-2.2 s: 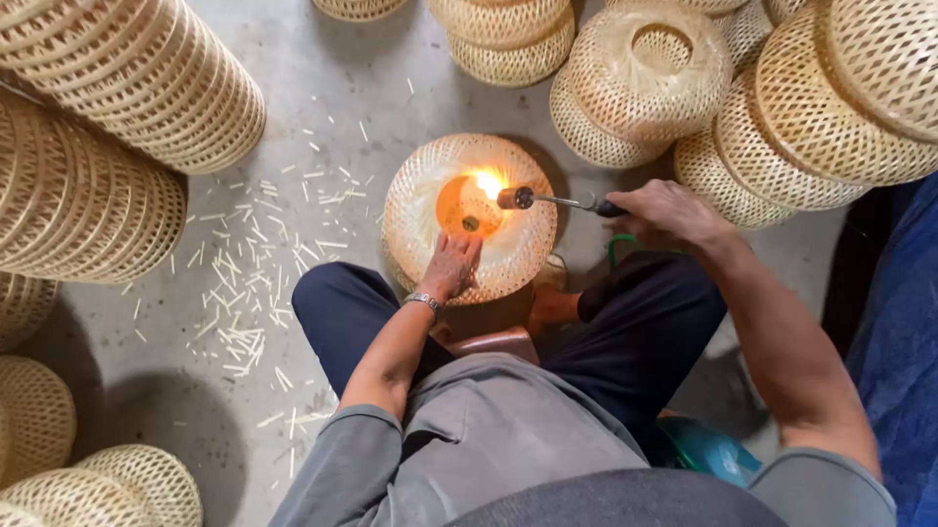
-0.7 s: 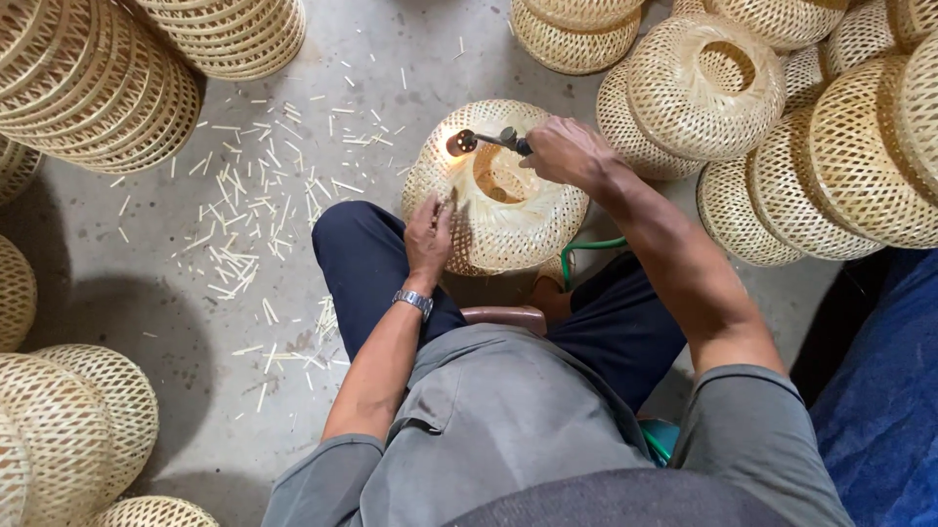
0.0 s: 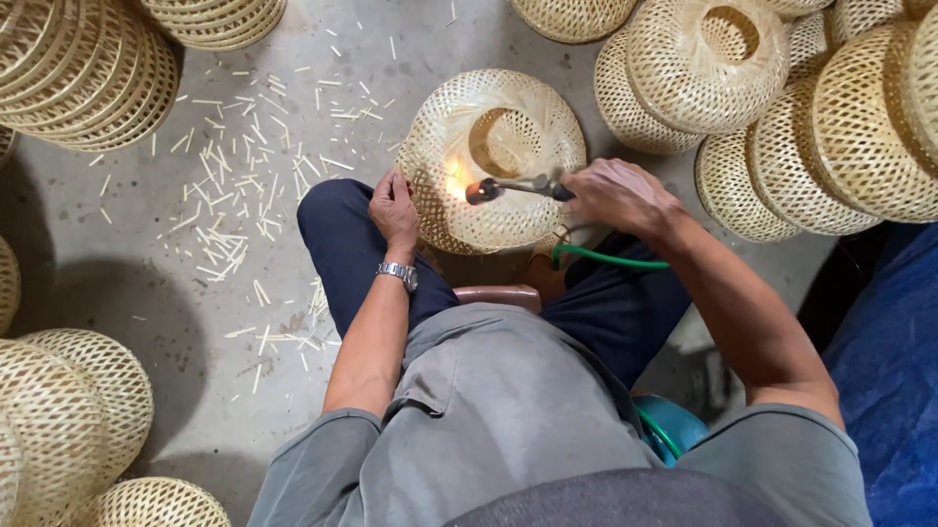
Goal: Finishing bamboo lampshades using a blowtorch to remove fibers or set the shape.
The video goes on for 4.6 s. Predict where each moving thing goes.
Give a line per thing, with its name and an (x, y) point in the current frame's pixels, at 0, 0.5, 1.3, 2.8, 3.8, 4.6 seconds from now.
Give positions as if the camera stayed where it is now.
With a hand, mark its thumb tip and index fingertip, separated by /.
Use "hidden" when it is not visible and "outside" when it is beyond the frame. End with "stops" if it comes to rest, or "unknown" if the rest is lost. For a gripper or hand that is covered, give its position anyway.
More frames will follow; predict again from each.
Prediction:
round woven bamboo lampshade: (492, 161) (501, 161) (506, 158) (487, 160) (498, 167) (469, 144)
gas blowtorch with green hose: (525, 186) (608, 186) (649, 133) (516, 140) (555, 151) (541, 163)
left hand: (398, 170)/(402, 168) (409, 175)/(408, 169) (410, 177)/(413, 173) (417, 178)/(417, 176) (500, 213)/(495, 175) (517, 189)/(508, 181)
right hand: (568, 204)/(576, 188) (643, 208)/(655, 193) (673, 156)/(683, 167) (562, 169)/(568, 151) (578, 188)/(590, 180) (572, 207)/(577, 178)

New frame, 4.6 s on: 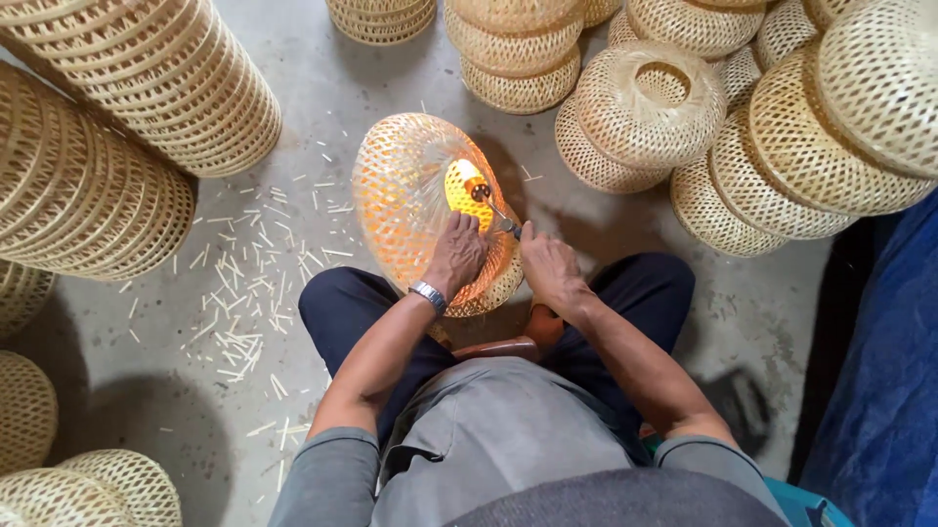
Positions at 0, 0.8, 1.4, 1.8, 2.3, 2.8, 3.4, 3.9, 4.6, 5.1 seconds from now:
round woven bamboo lampshade: (432, 208) (429, 172) (436, 161) (455, 145) (458, 151) (494, 155) (507, 162) (509, 174) (480, 187) (469, 197)
gas blowtorch with green hose: (498, 214) (500, 191) (513, 195) (509, 198) (500, 188) (496, 214) (498, 222) (507, 205) stops
left hand: (483, 241)/(475, 234) (479, 249)/(468, 239) (454, 236)/(448, 229) (450, 232)/(443, 227) (441, 237)/(437, 229) (438, 242)/(438, 235) (452, 251)/(453, 241) (453, 253)/(459, 241) (466, 251)/(462, 242) (478, 255)/(472, 240)
right hand: (534, 249)/(534, 222) (525, 232)/(527, 207) (545, 228)/(542, 211) (557, 232)/(549, 209) (546, 229)/(542, 205) (525, 257)/(537, 244) (527, 255)/(525, 237) (533, 252)/(532, 236) (532, 252)/(542, 228) (535, 246)/(543, 226)

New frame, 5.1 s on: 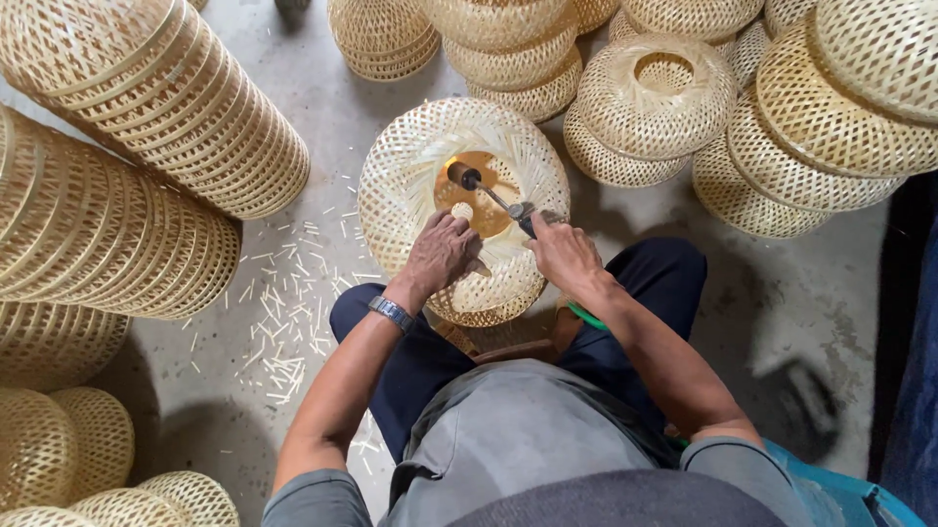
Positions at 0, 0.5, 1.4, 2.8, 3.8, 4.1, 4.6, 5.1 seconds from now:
round woven bamboo lampshade: (463, 202) (448, 224) (421, 213) (411, 170) (435, 166) (450, 162) (439, 177) (427, 162)
gas blowtorch with green hose: (501, 202) (502, 192) (496, 201) (484, 192) (493, 228) (481, 228) (511, 174) (504, 206)
left hand: (478, 256)/(471, 243) (496, 266)/(474, 248) (490, 259)/(488, 241) (457, 257)/(462, 233) (463, 264)/(470, 242) (466, 271)/(487, 243) (475, 262)/(494, 232) (469, 257)/(465, 250)
right hand: (532, 241)/(538, 221) (530, 238)/(539, 215) (540, 241)/(535, 214) (532, 226)/(523, 207) (541, 240)/(532, 231) (522, 249)/(506, 232) (533, 212)/(538, 178) (543, 219)/(545, 217)

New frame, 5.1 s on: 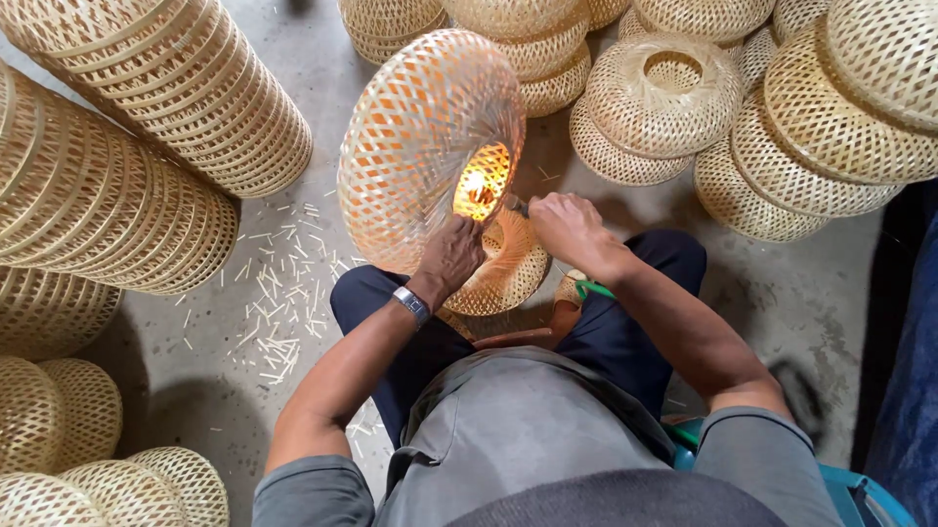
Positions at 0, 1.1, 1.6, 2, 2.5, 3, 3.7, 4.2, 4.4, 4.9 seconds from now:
round woven bamboo lampshade: (431, 154) (340, 88) (293, 105) (315, 134) (291, 118) (257, 84) (275, 101) (275, 105) (278, 98) (269, 106)
gas blowtorch with green hose: (507, 201) (598, 165) (524, 225) (510, 234) (497, 223) (497, 194) (477, 226) (504, 202) (507, 207) (490, 236)
left hand: (470, 251)/(465, 244) (415, 222)/(415, 176) (304, 145)/(304, 145) (233, 131)/(262, 107) (223, 135)/(244, 110) (205, 118)/(231, 98) (218, 132)/(239, 102) (220, 155)/(237, 122) (204, 155)/(233, 113) (205, 150)/(229, 111)
right hand: (546, 216)/(547, 214) (632, 264)/(631, 238) (594, 291)/(589, 256) (564, 288)/(560, 261) (547, 285)/(548, 259) (545, 272)/(543, 248) (539, 280)/(538, 248) (554, 270)/(551, 242) (564, 275)/(561, 247) (559, 287)/(555, 257)

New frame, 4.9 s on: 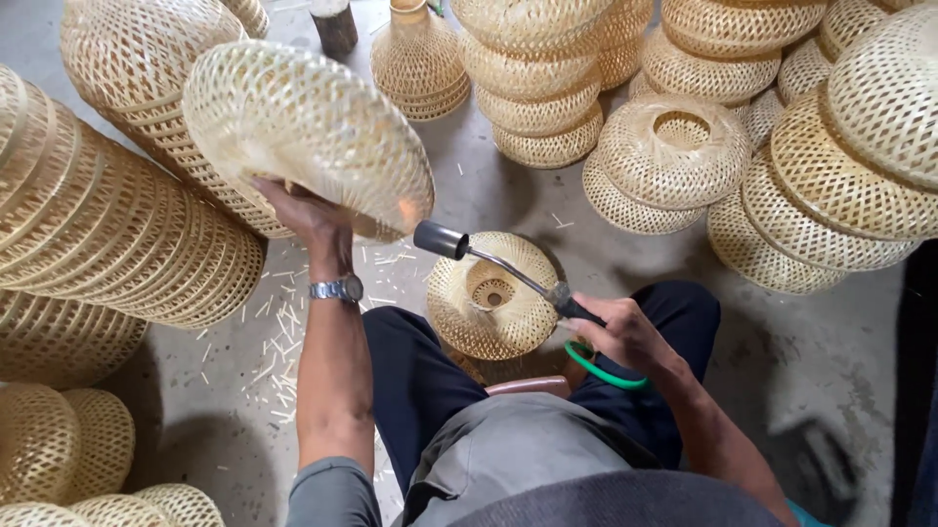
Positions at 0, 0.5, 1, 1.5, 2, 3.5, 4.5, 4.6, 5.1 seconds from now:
round woven bamboo lampshade: (309, 142) (319, 181) (328, 172) (335, 154) (349, 186) (427, 247) (454, 257) (455, 256) (452, 235)
gas blowtorch with green hose: (507, 269) (523, 235) (519, 252) (527, 244) (536, 239) (532, 121) (515, 137) (517, 135) (523, 122)
left hand: (249, 180)/(272, 145) (257, 189)/(281, 153) (272, 187)/(282, 158) (297, 178)/(311, 184) (308, 173)/(313, 165) (432, 234)/(432, 242) (336, 287)/(337, 297) (262, 286)/(266, 299) (412, 178)/(426, 179)
right hand: (573, 322)/(569, 293) (567, 305)/(570, 272) (575, 307)/(573, 279) (587, 304)/(579, 292) (587, 305)/(582, 284) (545, 207)/(558, 199) (538, 223)/(557, 205) (538, 225)/(557, 205) (553, 209)/(568, 199)

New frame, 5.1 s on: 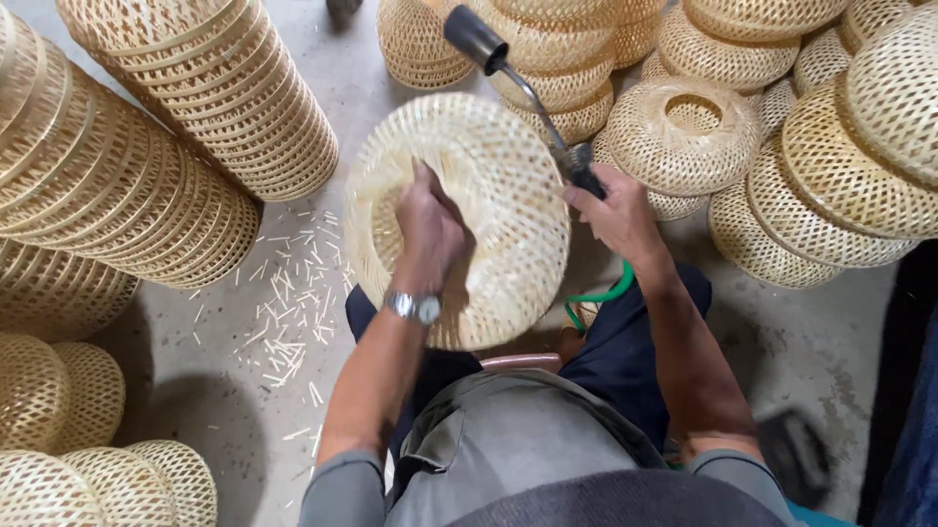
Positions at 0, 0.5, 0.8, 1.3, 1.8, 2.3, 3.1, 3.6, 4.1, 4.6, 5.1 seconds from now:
round woven bamboo lampshade: (456, 220) (367, 126) (338, 114) (309, 81) (292, 82) (313, 133) (324, 136) (329, 151) (352, 147) (353, 159) (370, 150)
gas blowtorch with green hose: (536, 105) (555, 206) (553, 220) (544, 221) (524, 239) (523, 236) (527, 218) (534, 222) (540, 229) (542, 233) (572, 191)
left hand: (419, 158)/(433, 160) (307, 128)/(329, 118) (271, 124)/(293, 99) (243, 117)/(267, 81) (234, 124)/(243, 83) (238, 147)/(259, 118) (265, 158)/(282, 132) (280, 155)/(303, 150) (286, 143)/(311, 144) (310, 140)/(325, 158) (306, 163)/(292, 132)
right hand: (562, 197)/(578, 189) (598, 279)/(601, 256) (596, 289)/(599, 267) (593, 294)/(597, 265) (583, 302)/(581, 276) (581, 296)/(574, 276) (578, 294)/(570, 272) (586, 289)/(589, 266) (604, 289)/(603, 280) (612, 293)/(612, 268) (654, 254)/(654, 254)

